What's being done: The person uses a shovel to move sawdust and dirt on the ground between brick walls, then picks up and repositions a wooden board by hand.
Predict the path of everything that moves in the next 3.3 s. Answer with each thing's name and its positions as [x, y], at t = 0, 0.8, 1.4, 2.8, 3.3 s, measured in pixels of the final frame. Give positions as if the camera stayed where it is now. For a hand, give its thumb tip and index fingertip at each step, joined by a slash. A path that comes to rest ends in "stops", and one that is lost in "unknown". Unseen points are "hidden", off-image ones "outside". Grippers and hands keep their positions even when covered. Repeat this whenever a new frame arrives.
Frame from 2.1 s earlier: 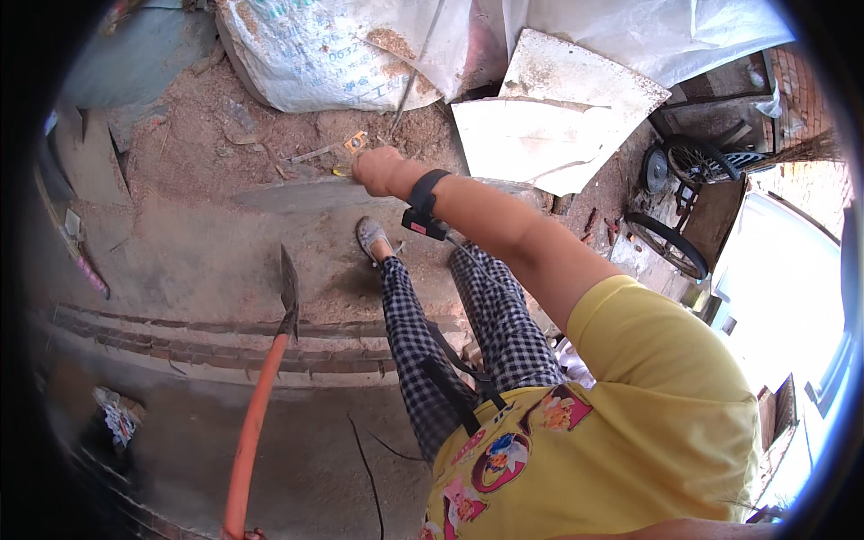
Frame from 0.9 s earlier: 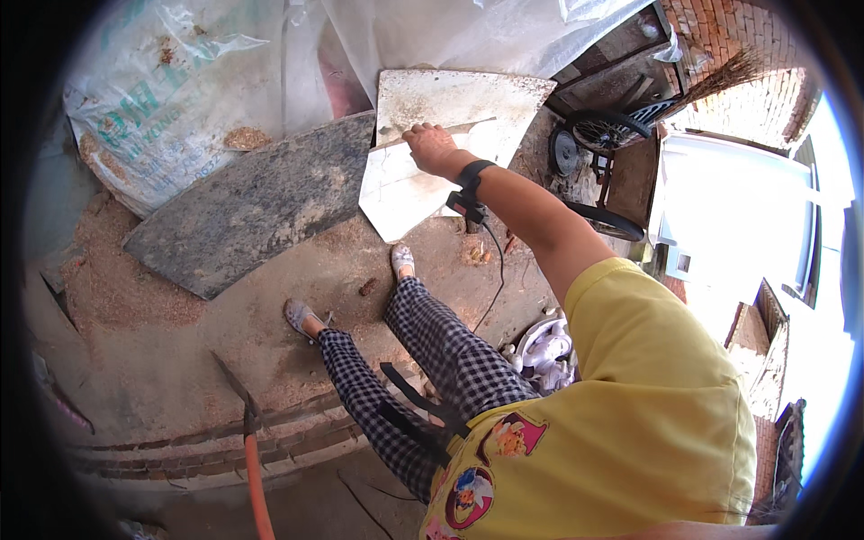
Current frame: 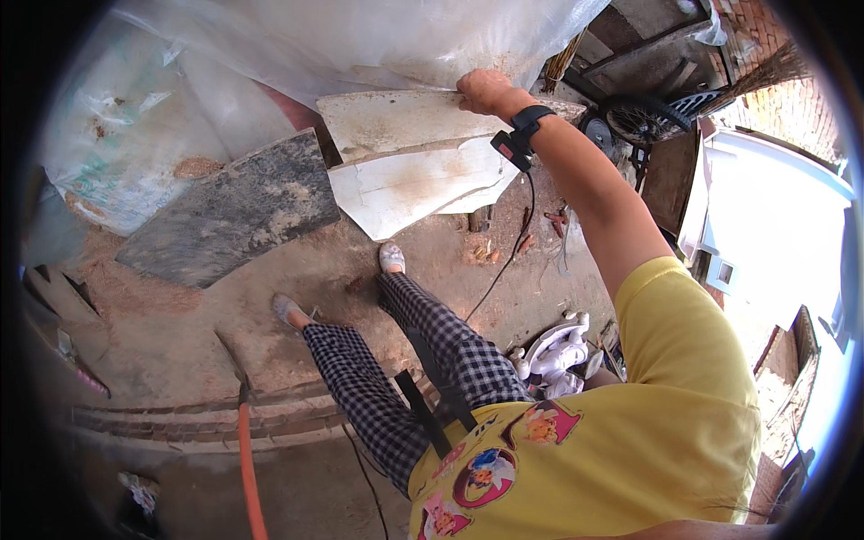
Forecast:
shovel with orange handle: [250, 483] [236, 514] outside [262, 525] [256, 524]
large dirty white tile: [425, 124] [592, 155] [265, 347] [144, 236] [137, 259]
right hand: [467, 103]/[469, 92] [731, 240]/[737, 238] [317, 424]/[332, 415] [79, 205]/[79, 178] [80, 240]/[86, 226]

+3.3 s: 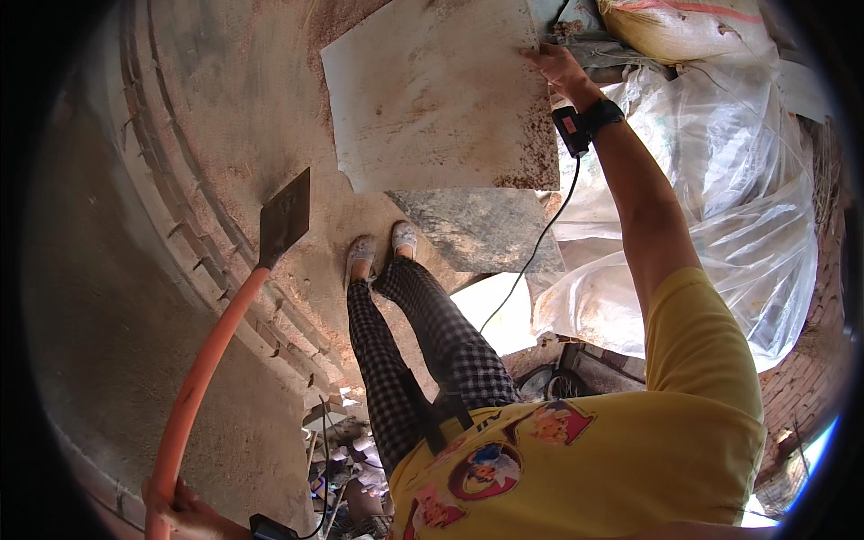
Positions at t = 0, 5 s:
large dirty white tile: [443, 97] [422, 93]
broken white tile: [494, 310] [501, 264]
right hand: [521, 53]/[522, 57] [509, 265]/[510, 265]

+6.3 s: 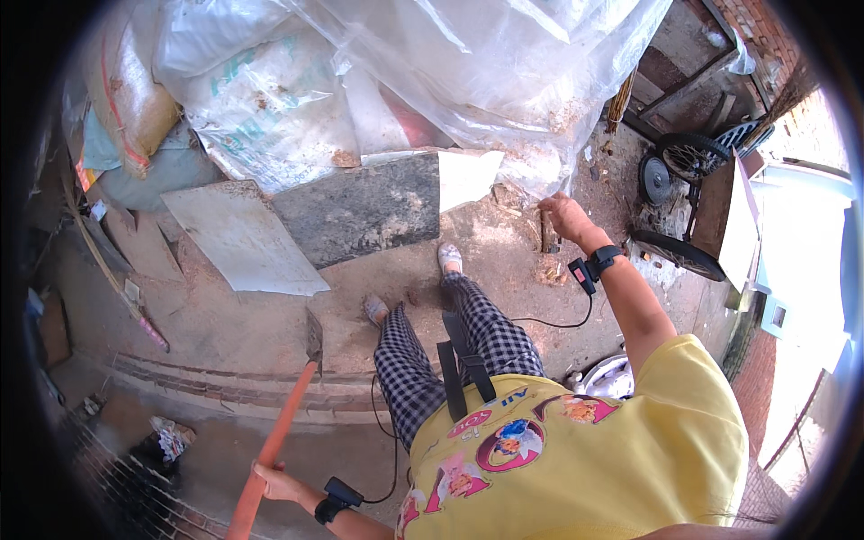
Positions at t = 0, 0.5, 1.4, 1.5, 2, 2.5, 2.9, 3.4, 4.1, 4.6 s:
shovel with orange handle: [274, 440] [209, 454] [195, 496] [185, 494] [127, 457] [101, 412] [85, 376] [86, 343] [116, 375] [176, 425]
left hand: [255, 460]/[261, 460] [230, 433]/[230, 431] [206, 473]/[204, 477] [193, 471]/[191, 475] [125, 433]/[125, 438] [100, 396]/[100, 400] [92, 362]/[92, 365] [85, 334]/[85, 335] [82, 347]/[79, 339] [137, 404]/[124, 389]
right hand: [551, 214]/[544, 207] [545, 282]/[533, 276] [430, 305]/[433, 304] [403, 305]/[410, 302] [295, 311]/[308, 315] [249, 333]/[258, 333] [237, 381]/[246, 379] [233, 419]/[244, 419] [321, 462]/[323, 455] [398, 476]/[403, 472]

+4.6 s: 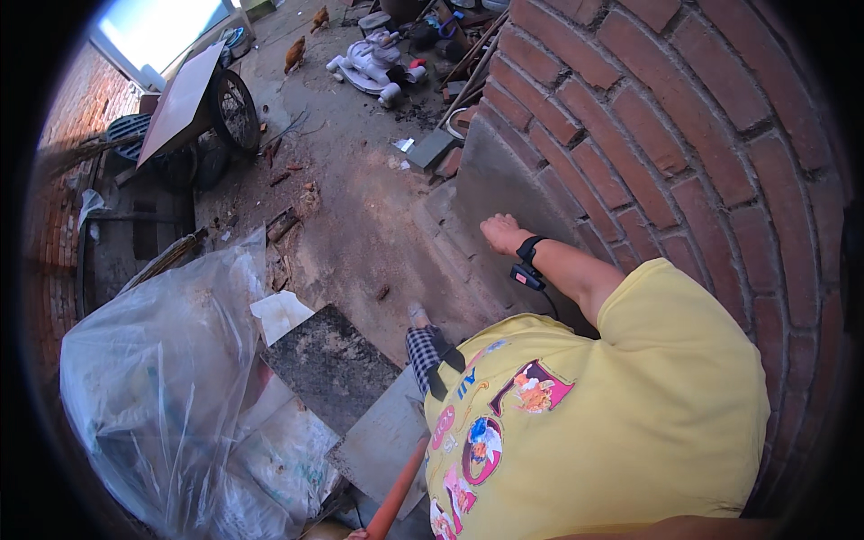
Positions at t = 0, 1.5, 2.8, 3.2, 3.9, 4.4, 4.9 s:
shovel with orange handle: [391, 504] [219, 26] outside outside outside outside outside
left hand: [331, 525]/[327, 531] [226, 22]/[221, 25] outside outside outside outside outside
right hand: [497, 240]/[492, 236] [391, 100]/[393, 105] outside outside outside outside outside

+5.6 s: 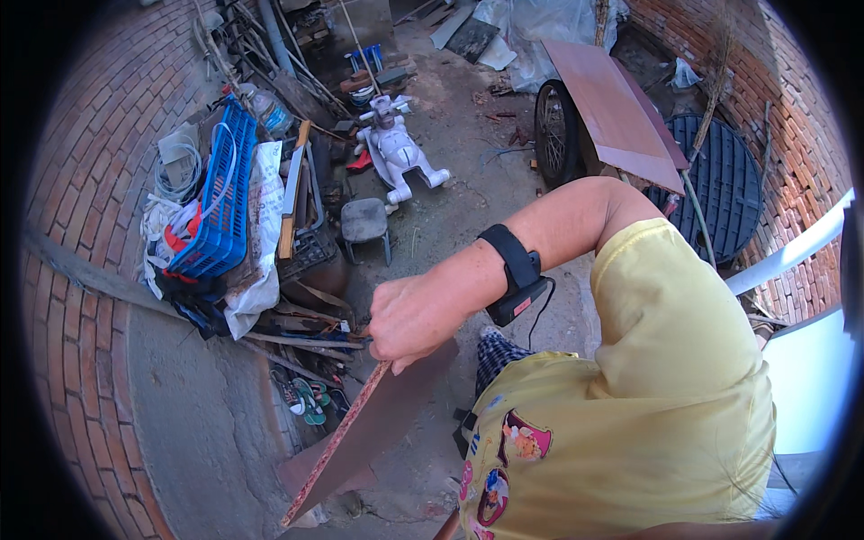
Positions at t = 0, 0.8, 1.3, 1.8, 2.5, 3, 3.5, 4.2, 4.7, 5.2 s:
shovel with orange handle: [447, 529] [379, 149] [382, 38] [403, 12] outside outside outside outside stops
brown wooden board: [378, 418] [515, 144] [559, 143] [554, 129] [520, 60] [492, 23] [481, 21] outside outside [460, 5]
left hand: [361, 528]/[364, 532] [347, 134]/[335, 143] [361, 27]/[358, 31] [401, 9]/[397, 10] outside outside outside outside stops
right hand: [408, 373]/[402, 345] [546, 77]/[557, 76] [564, 68]/[574, 71] [541, 43]/[549, 46] outside outside outside outside outside outside

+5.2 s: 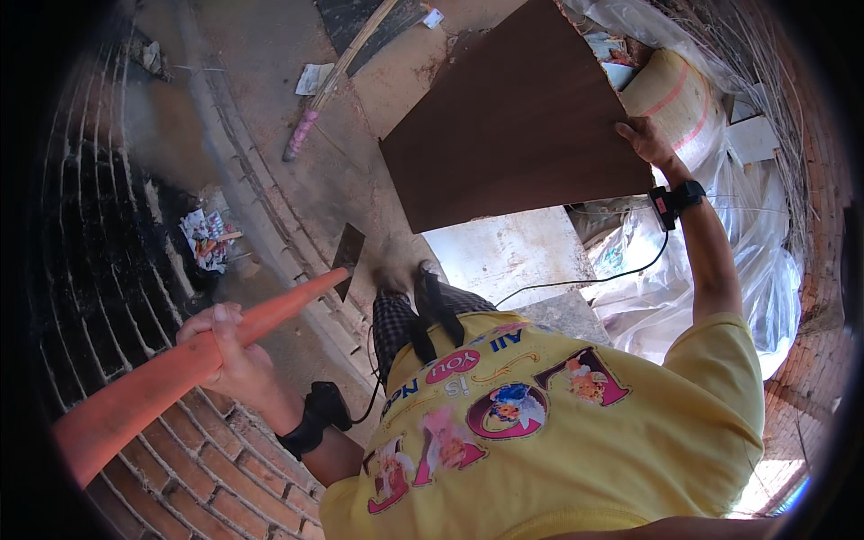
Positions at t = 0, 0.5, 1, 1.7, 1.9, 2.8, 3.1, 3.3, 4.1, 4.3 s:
shovel with orange handle: [229, 337] [227, 248] [246, 239] [343, 150] [412, 144] [655, 437] [657, 466] [649, 481] [621, 537] outside
left hand: [219, 310]/[215, 321] [236, 219]/[228, 227] [240, 210]/[234, 224] [356, 117]/[344, 122] [428, 114]/[417, 114] [677, 432]/[680, 432] [668, 466]/[672, 464] [655, 482]/[659, 480] [622, 538]/[626, 538] outside
right hand: [617, 125]/[625, 130] [630, 123]/[637, 119] [567, 194]/[568, 189] [527, 386]/[524, 393] [480, 419]/[475, 423] [446, 476]/[438, 475] [448, 477]/[445, 474] [454, 477]/[453, 475] [481, 512]/[480, 511] outside

